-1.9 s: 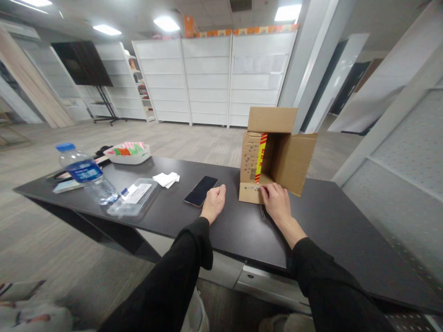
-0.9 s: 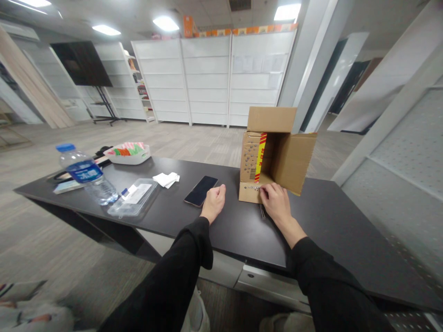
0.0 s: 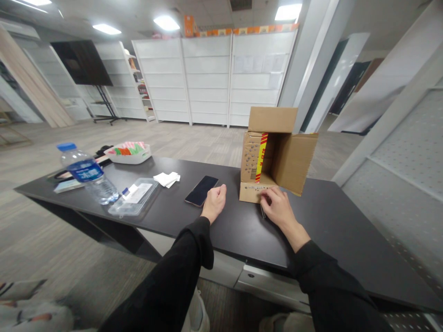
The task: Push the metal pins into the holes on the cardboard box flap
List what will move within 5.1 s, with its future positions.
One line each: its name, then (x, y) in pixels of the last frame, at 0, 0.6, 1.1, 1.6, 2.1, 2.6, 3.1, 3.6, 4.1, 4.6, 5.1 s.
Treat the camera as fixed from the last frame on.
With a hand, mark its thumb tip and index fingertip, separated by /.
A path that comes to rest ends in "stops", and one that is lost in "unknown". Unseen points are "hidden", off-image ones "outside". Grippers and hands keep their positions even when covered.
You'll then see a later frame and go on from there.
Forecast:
thin metal pin: (262, 212) (262, 212) hidden hidden hidden hidden hidden hidden hidden (256, 207) (259, 201)
right hand: (264, 198)/(260, 197) (267, 212)/(260, 208) (267, 213)/(260, 210) (265, 214)/(259, 211) (261, 215)/(258, 211) (261, 214)/(257, 212) (259, 216)/(255, 213) (255, 218)/(254, 212) (255, 215)/(254, 212) (256, 210)/(255, 211) (261, 202)/(257, 204)

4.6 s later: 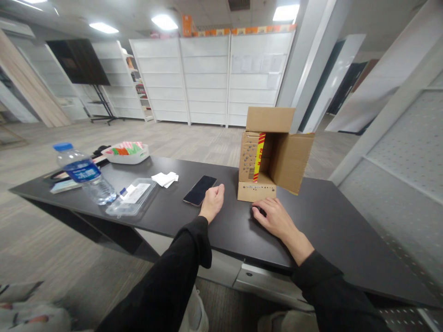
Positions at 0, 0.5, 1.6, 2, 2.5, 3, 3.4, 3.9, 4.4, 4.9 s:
thin metal pin: (253, 207) (257, 200) (267, 189) (267, 189) (264, 184) (262, 186) stops
right hand: (254, 209)/(253, 210) (259, 201)/(255, 204) (271, 190)/(267, 189) (271, 190)/(267, 189) (267, 187)/(263, 184) (265, 187)/(262, 187) (263, 188)/(261, 190) (264, 190)/(262, 192) (266, 191)/(264, 192) (268, 211)/(263, 210)

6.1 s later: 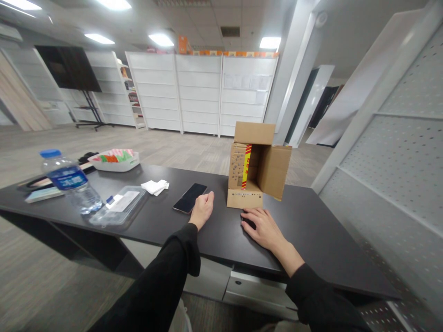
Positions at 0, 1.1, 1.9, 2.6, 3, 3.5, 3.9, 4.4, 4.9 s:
thin metal pin: hidden (244, 213) (257, 194) (255, 194) (255, 194) stops
right hand: (243, 223)/(241, 216) (245, 216)/(243, 218) (262, 194)/(257, 193) (259, 194)/(255, 193) (258, 194)/(254, 193) (256, 195)/(253, 195) stops

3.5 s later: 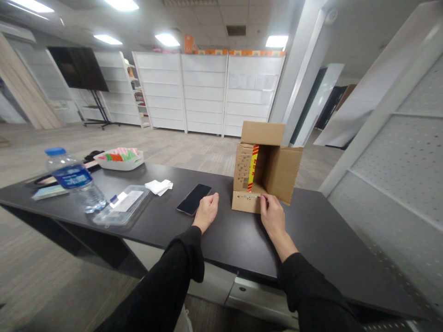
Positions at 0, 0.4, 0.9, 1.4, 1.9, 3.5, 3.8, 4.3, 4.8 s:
right hand: (263, 197)/(259, 197) (262, 198)/(260, 199) (263, 201)/(260, 198) (263, 201)/(259, 198) (262, 202)/(258, 200) (250, 205)/(246, 199) (247, 205)/(245, 199) stops

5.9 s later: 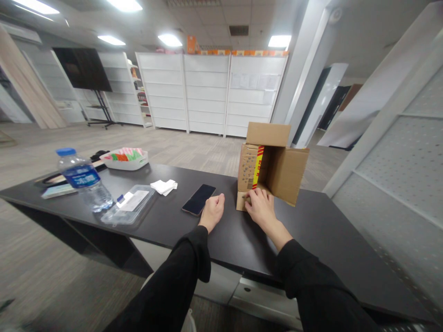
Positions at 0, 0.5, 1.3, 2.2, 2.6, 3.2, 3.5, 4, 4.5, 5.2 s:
thin metal pin: (248, 196) (248, 196) (248, 196) (245, 220) stops
right hand: (249, 201)/(247, 199) (249, 201)/(248, 199) (251, 197)/(250, 198) (247, 222)/(246, 224) (247, 224)/(244, 225) (247, 226)/(244, 227) (245, 226)/(242, 227) (244, 223)/(241, 225) (252, 206)/(248, 203) (252, 203)/(248, 199)

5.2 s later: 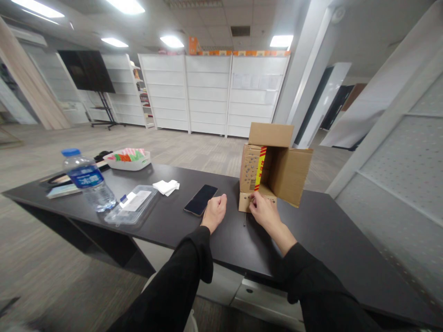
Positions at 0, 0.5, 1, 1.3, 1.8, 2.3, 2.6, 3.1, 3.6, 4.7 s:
thin metal pin: (253, 197) (252, 196) (252, 197) (251, 199) (250, 214) (248, 223) (247, 223) hidden hidden hidden
right hand: (254, 203)/(250, 199) (253, 201)/(251, 200) (254, 201)/(252, 201) (254, 203)/(252, 202) (252, 219)/(252, 221) (250, 226)/(249, 228) (250, 227)/(247, 229) (248, 227)/(242, 225) stops

